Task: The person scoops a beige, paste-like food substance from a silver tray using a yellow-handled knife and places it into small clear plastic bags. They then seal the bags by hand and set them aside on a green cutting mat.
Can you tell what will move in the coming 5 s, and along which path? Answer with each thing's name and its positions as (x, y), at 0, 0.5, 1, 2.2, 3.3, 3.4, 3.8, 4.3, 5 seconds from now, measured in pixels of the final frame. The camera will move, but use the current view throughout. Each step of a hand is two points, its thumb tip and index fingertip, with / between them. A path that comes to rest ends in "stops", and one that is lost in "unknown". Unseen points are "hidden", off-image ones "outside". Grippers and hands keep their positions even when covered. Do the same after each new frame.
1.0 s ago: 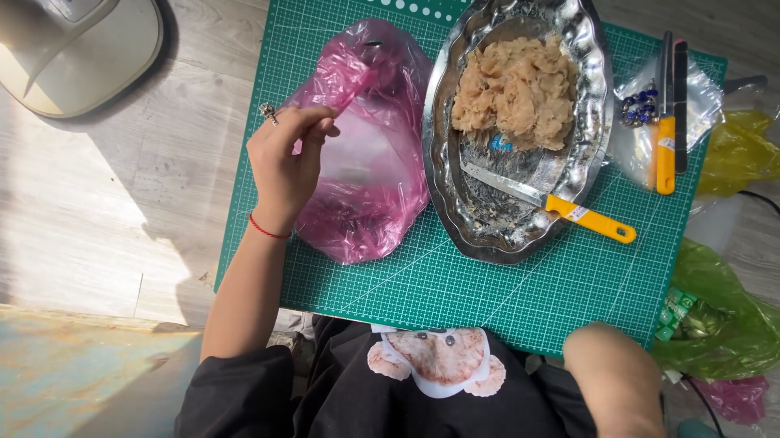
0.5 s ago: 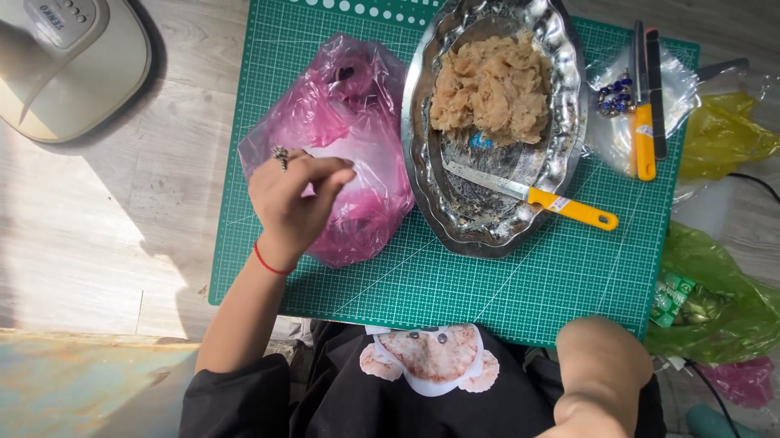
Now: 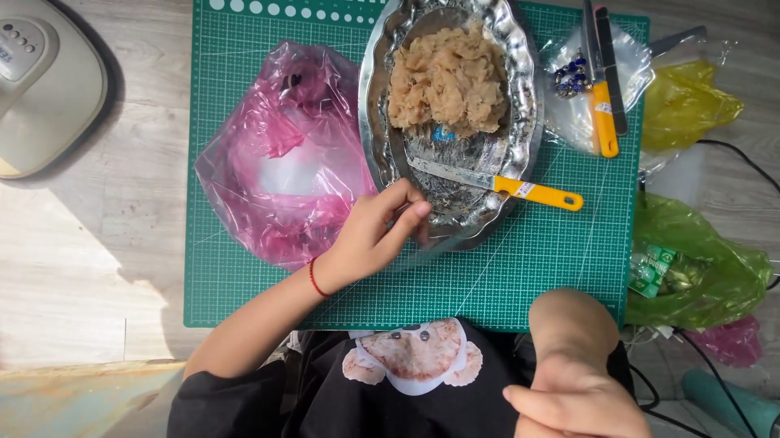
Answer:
small clear plastic bag: (420, 246) (390, 239) (436, 252) (455, 246) (455, 253) (450, 239) (439, 228) (448, 223) (450, 259)
left hand: (425, 206)/(421, 220) (392, 183)/(394, 196) (450, 274)/(443, 265) (431, 224)/(442, 193) (426, 230)/(444, 192) (424, 227)/(440, 182) (420, 221)/(428, 166) (431, 229)/(441, 194) (434, 292)/(476, 254)
right hand: (524, 412)/(509, 426) (458, 379)/(482, 383) (446, 311)/(459, 257) (442, 246)/(443, 253) (469, 221)/(458, 215) (474, 212)/(458, 192) (466, 248)/(447, 211) (456, 209)/(448, 203) (452, 256)/(442, 249)

